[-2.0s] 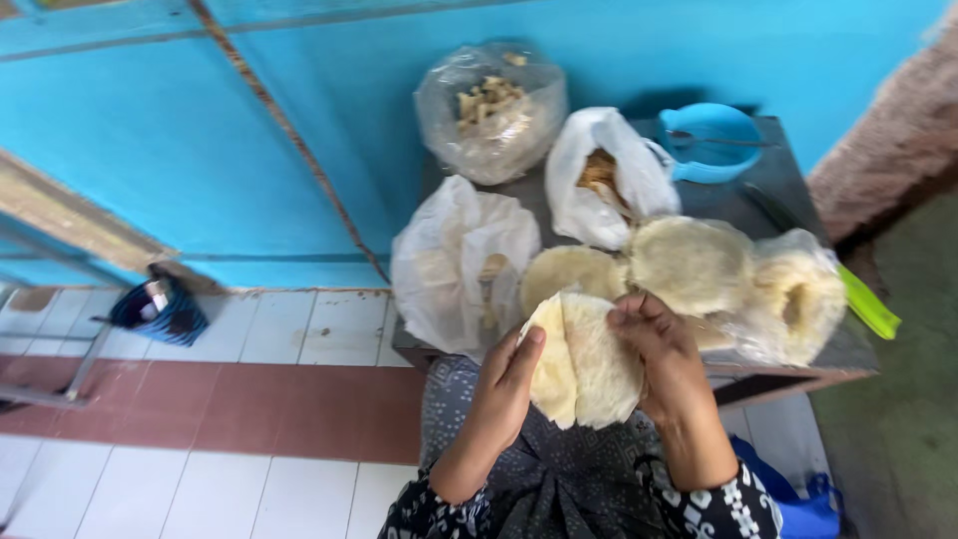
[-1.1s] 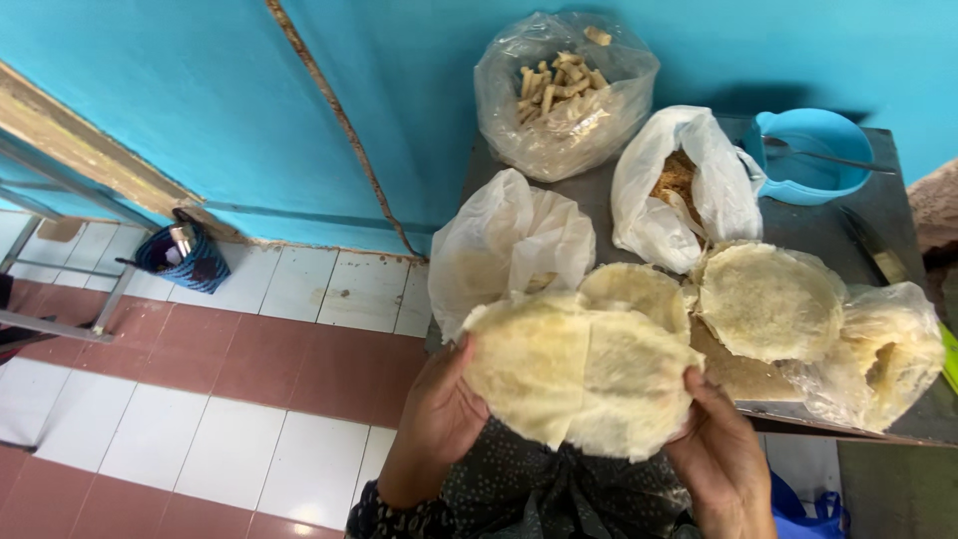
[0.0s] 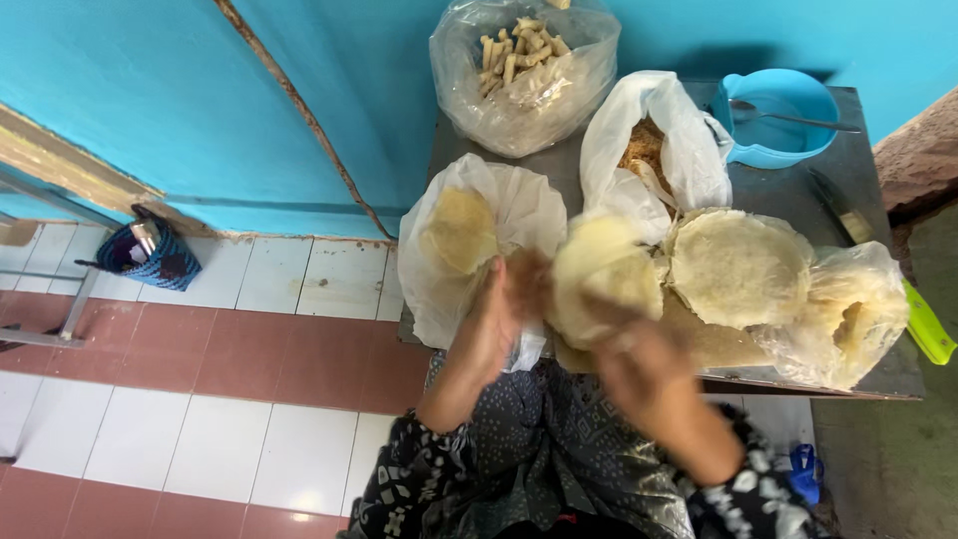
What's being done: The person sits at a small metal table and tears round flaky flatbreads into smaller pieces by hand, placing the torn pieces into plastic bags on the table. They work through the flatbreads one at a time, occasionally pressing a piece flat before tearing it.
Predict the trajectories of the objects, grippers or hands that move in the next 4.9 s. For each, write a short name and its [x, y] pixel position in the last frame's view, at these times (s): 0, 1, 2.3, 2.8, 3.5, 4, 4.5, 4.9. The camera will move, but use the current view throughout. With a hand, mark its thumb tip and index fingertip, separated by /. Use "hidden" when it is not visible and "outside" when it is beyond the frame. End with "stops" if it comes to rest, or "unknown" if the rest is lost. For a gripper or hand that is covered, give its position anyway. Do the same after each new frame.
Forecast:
thin round flatbread: [599, 266] [633, 362] [585, 391] [580, 386] [592, 383] [573, 350] [584, 381] [587, 379]
left hand: [490, 262]/[528, 249] [526, 333]/[508, 279] [584, 382]/[583, 342] [557, 361]/[555, 348] [551, 376]/[592, 352] [517, 354]/[585, 345] [568, 392]/[585, 348] [579, 409]/[578, 395]
right hand: [597, 331]/[606, 336] [658, 350]/[652, 335] [620, 358]/[612, 343] [612, 381]/[603, 348] [625, 367]/[608, 340] [566, 414]/[570, 398] [593, 403]/[588, 393] [607, 392]/[594, 382]

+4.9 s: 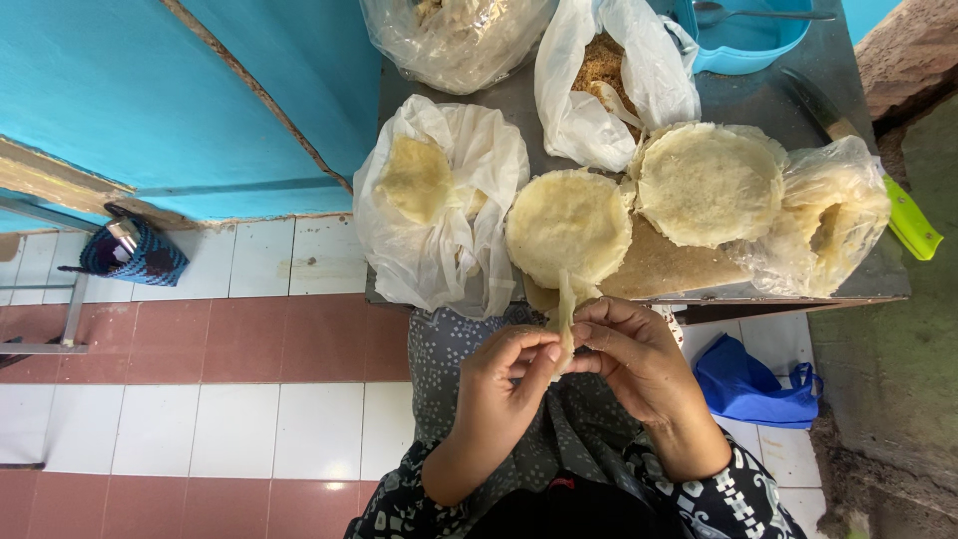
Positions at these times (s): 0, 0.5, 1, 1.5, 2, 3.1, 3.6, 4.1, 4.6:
thin round flatbread: [566, 317] [561, 341] [555, 345] [559, 346] [569, 340] [568, 335] [562, 328] [566, 327] [565, 335]
left hand: [558, 348]/[557, 334] [546, 348]/[553, 346] [549, 351]/[550, 350] [539, 340]/[543, 337] [555, 336]/[549, 333] [566, 348]/[555, 323] [563, 346]/[552, 321] [545, 329]/[550, 337] [541, 311]/[547, 327]
right hand: [589, 329]/[575, 320] [581, 335]/[571, 331] [570, 349]/[565, 346] [577, 338]/[577, 334] [575, 341]/[580, 322] [578, 361]/[580, 343] [584, 357]/[587, 348] [596, 343]/[595, 338] [573, 386]/[578, 329]

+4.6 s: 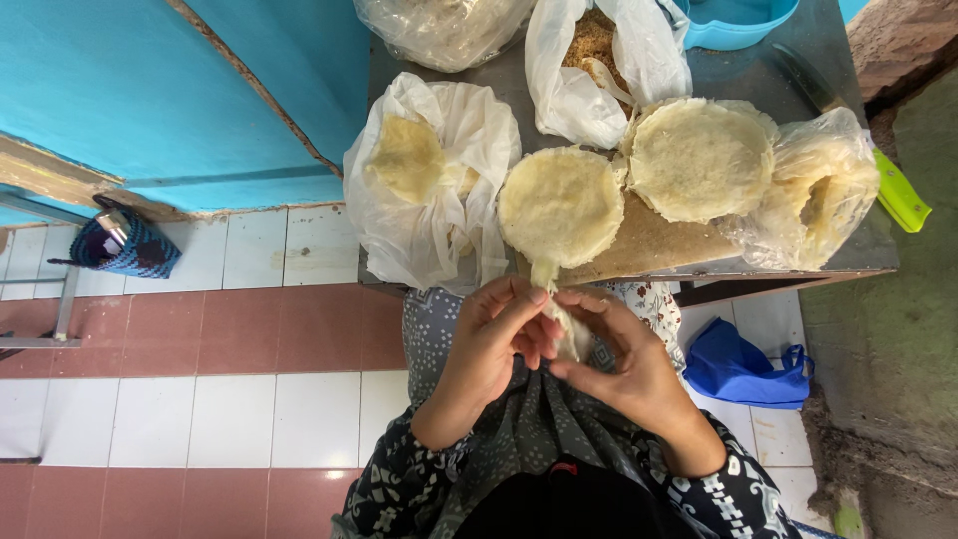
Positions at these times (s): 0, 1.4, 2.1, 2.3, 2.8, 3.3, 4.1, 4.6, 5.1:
thin round flatbread: [560, 314] [579, 305] [591, 295] [588, 302] [593, 295] [595, 283] [580, 277] [596, 277] [583, 276]
thin torn flatbread: hidden hidden hidden hidden hidden hidden hidden [556, 265] [538, 273]
left hand: [535, 291]/[542, 307] [568, 317]/[566, 307] [576, 318]/[586, 307] [557, 306]/[564, 302] [569, 311]/[564, 296] [573, 339]/[583, 297] [547, 301]/[575, 312] [534, 304]/[555, 267] [532, 294]/[565, 280]
right hand: [568, 365]/[573, 309] [587, 327]/[590, 313] [598, 298]/[600, 272] [598, 315]/[601, 273] [589, 325]/[596, 307] [591, 305]/[587, 283] [586, 312]/[586, 289] [608, 305]/[622, 288] [592, 307]/[591, 286]

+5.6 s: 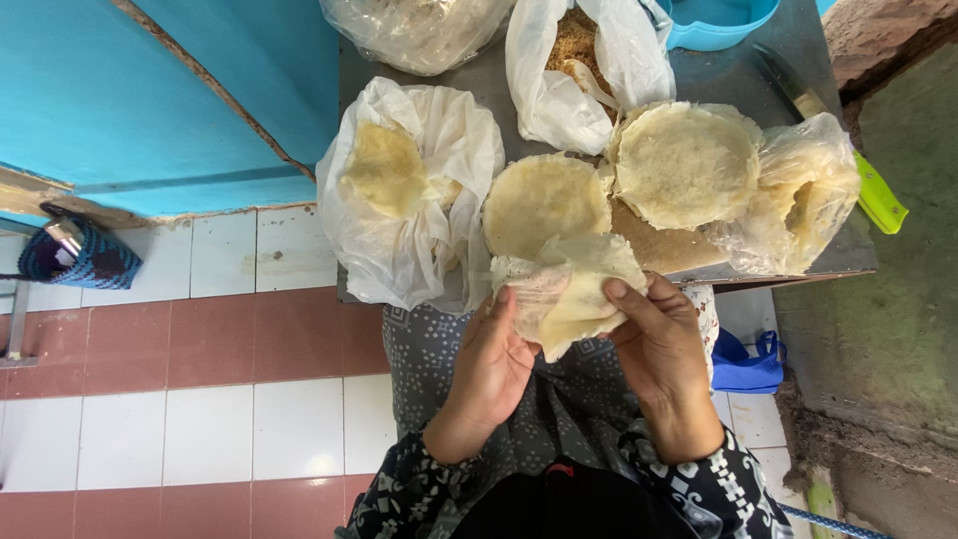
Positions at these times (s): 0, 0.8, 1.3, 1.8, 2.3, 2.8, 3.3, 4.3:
thin round flatbread: [584, 287] [596, 295] [593, 293] [598, 294] [659, 294] [629, 265] [544, 219] [544, 209]
thin torn flatbread: [527, 292] [487, 296] [461, 288] [445, 281] [377, 236] [429, 184] [432, 132] [449, 138]
left hand: [501, 291]/[529, 278] [425, 286]/[453, 264] [392, 279]/[419, 253] [360, 268]/[384, 239] [283, 223]/[320, 190] [361, 145]/[389, 119] [399, 97]/[420, 95] [427, 109]/[448, 111]
right hand: [618, 284]/[618, 276] [664, 302]/[670, 294] [670, 298]/[674, 293] [686, 293]/[690, 286] [735, 289]/[744, 277] [681, 245]/[675, 227] [553, 168]/[551, 169] [512, 269]/[515, 259]

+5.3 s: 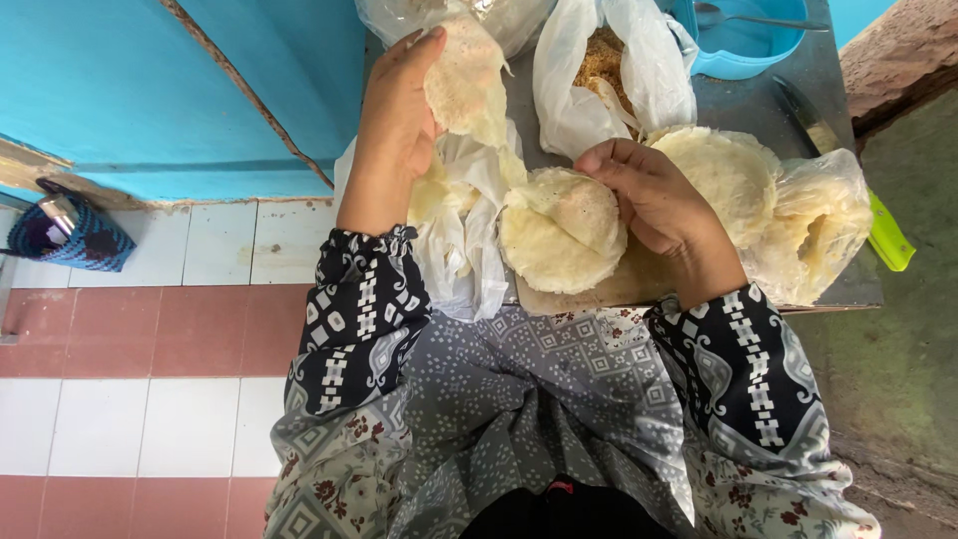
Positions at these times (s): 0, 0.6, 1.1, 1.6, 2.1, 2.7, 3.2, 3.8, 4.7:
thin round flatbread: [563, 228] [593, 206] [562, 211] [650, 129] [559, 211] [560, 219] [563, 254] hidden hidden
thin torn flatbread: [465, 81] [429, 53] [358, 46] [243, 65] [304, 107] [430, 126] [571, 173] [552, 214] [561, 230]
left hand: [440, 19]/[460, 15] outside outside [138, 26]/[177, 2] [230, 80]/[272, 48] [391, 95]/[415, 80] [553, 154]/[554, 143] [534, 144]/[546, 138] [552, 130]/[554, 119]
right hand: [593, 167]/[584, 161] [616, 147]/[608, 127] [587, 199]/[572, 173] [648, 102]/[635, 93] [579, 271]/[557, 240] [561, 288]/[562, 263] [605, 150]/[603, 131] [570, 272]/[564, 245] [613, 114]/[599, 108]

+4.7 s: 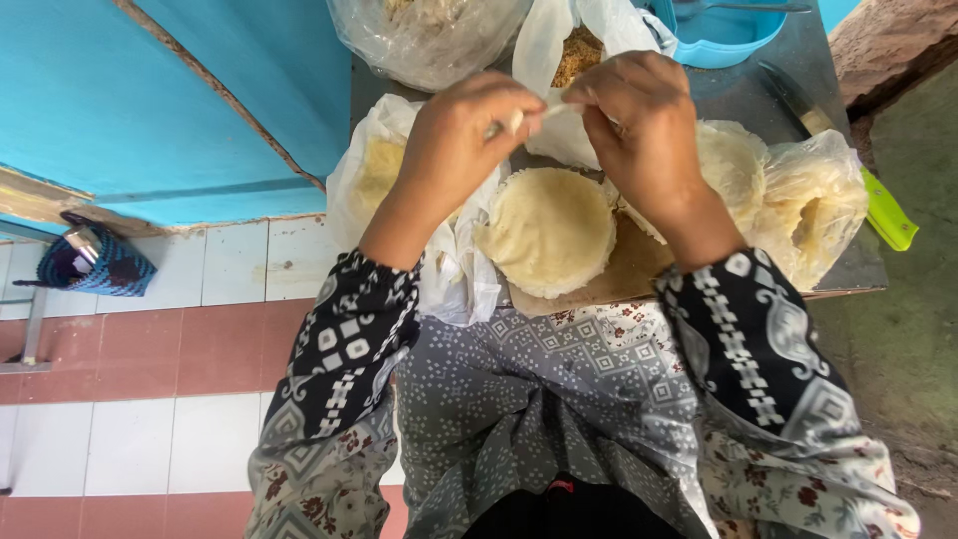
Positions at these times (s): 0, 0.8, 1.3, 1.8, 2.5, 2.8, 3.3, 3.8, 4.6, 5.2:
thin round flatbread: hidden hidden [679, 186] [692, 172] [663, 201] [661, 208] [694, 161] [553, 231] [549, 233] [544, 233]
thin round flatbread: hidden hidden hidden hidden [620, 216] [590, 218] [337, 208] [319, 250] [380, 252] [407, 254]
left hand: [534, 131]/[534, 120] [510, 287]/[524, 274] [565, 270]/[569, 250] [700, 263]/[682, 217] [626, 196]/[641, 172] [555, 202]/[586, 182] [276, 239]/[303, 187] [255, 269]/[291, 221] [314, 252]/[357, 217] [349, 244]/[395, 209]
right hand: [593, 111]/[579, 106] [596, 282]/[583, 262] [682, 214]/[686, 203] [749, 138]/[741, 144] [673, 220]/[662, 211] [727, 197]/[708, 186] [773, 152]/[768, 156] [576, 201]/[575, 187] [595, 207]/[591, 157] [598, 204]/[602, 167]

